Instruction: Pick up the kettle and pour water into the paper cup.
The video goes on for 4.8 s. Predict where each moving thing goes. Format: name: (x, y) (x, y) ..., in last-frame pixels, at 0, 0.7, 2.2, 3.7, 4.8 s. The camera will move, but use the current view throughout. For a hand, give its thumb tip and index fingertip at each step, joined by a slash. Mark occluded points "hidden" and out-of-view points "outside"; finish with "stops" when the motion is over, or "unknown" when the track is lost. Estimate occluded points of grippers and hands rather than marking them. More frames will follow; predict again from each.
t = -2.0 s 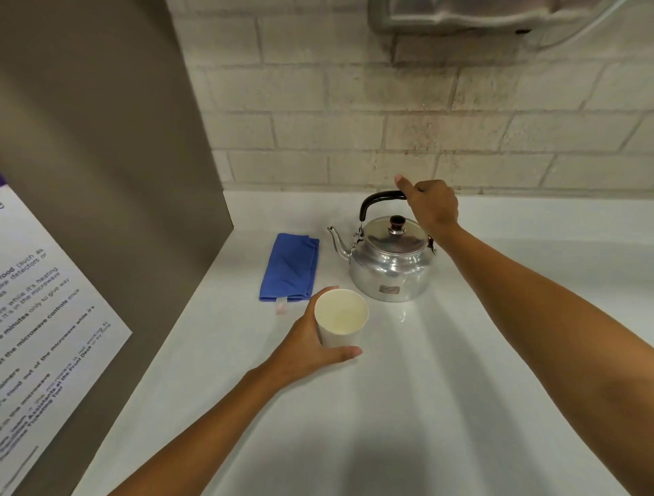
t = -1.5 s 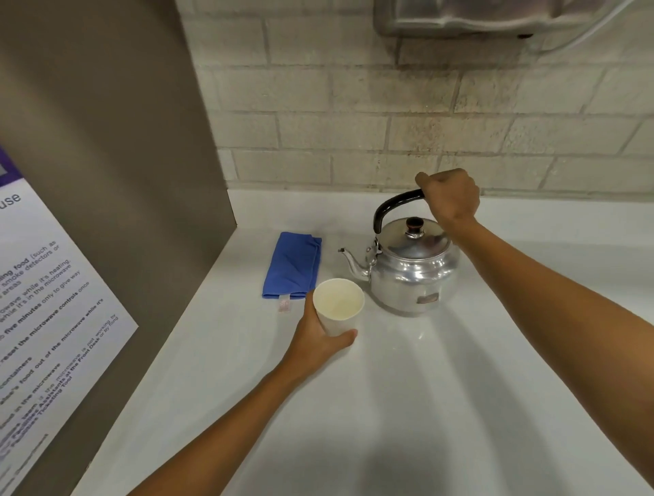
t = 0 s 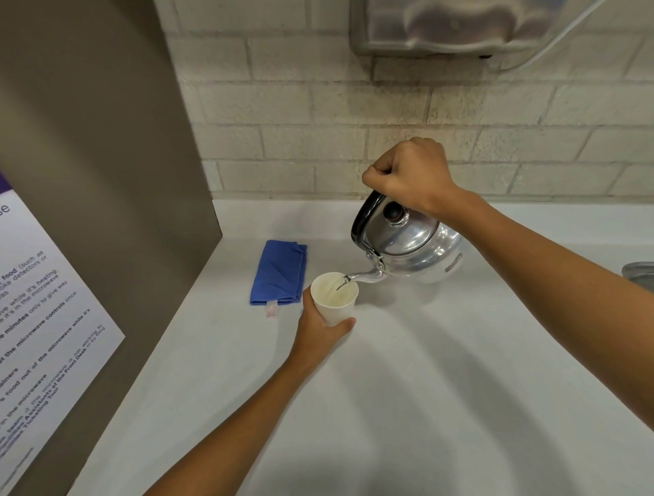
silver kettle with black handle: (411, 237) (411, 236) (411, 226) (383, 252) (383, 261)
left hand: (355, 319)/(321, 283) (355, 319)/(321, 283) (354, 319)/(321, 284) (352, 324)/(320, 287) (336, 341)/(317, 288)
right hand: (377, 170)/(404, 182) (375, 169)/(402, 181) (373, 162)/(397, 174) (403, 170)/(406, 188) (389, 202)/(403, 192)

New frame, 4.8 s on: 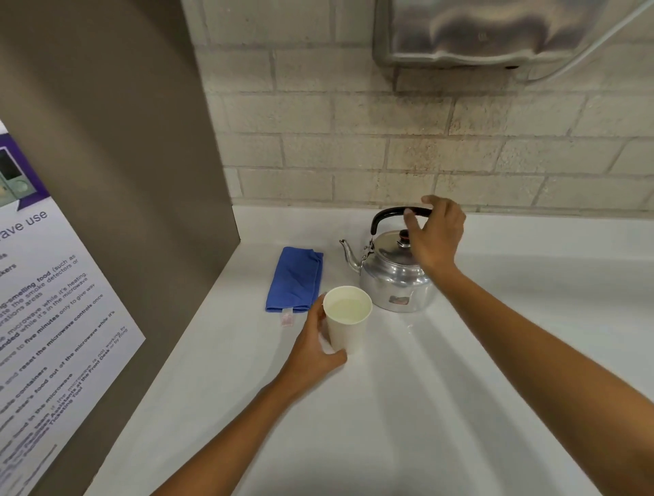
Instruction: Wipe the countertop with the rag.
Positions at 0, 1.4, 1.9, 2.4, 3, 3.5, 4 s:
folded blue rag: (295, 279) (307, 300) (283, 378) (300, 411) (378, 446) (390, 448) (420, 413)
left hand: (351, 352)/(333, 297) (308, 311)/(313, 286) (299, 393)/(289, 352) (308, 427)/(302, 379) (408, 490)/(393, 443) (298, 385)/(283, 351) (297, 386)/(284, 350)
right hand: (409, 213)/(423, 203) (374, 339)/(385, 314) (375, 340)/(386, 315) (376, 341)/(386, 316) (397, 340)/(403, 321) (354, 423)/(375, 375) (396, 398)/(397, 356)

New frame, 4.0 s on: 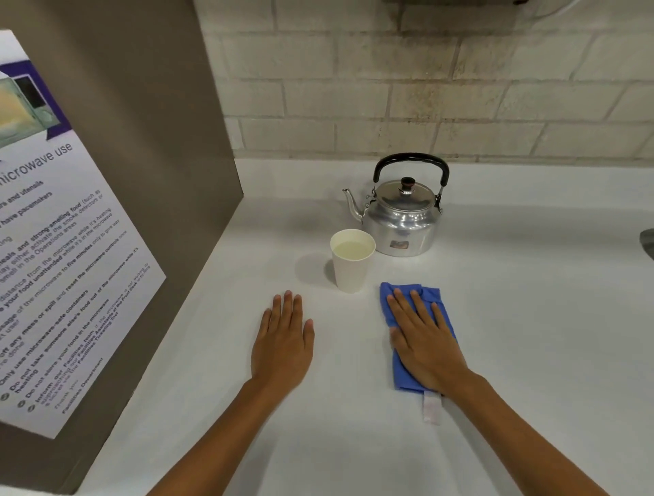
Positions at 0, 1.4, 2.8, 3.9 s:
folded blue rag: (418, 336) (404, 388) (296, 275) (307, 225)
left hand: (308, 318)/(293, 289) (307, 318)/(292, 288) (310, 271)/(297, 248) (317, 207)/(306, 184)
right hand: (396, 327)/(397, 291) (372, 381)/(369, 341) (381, 294)/(388, 266) (384, 291)/(392, 263)

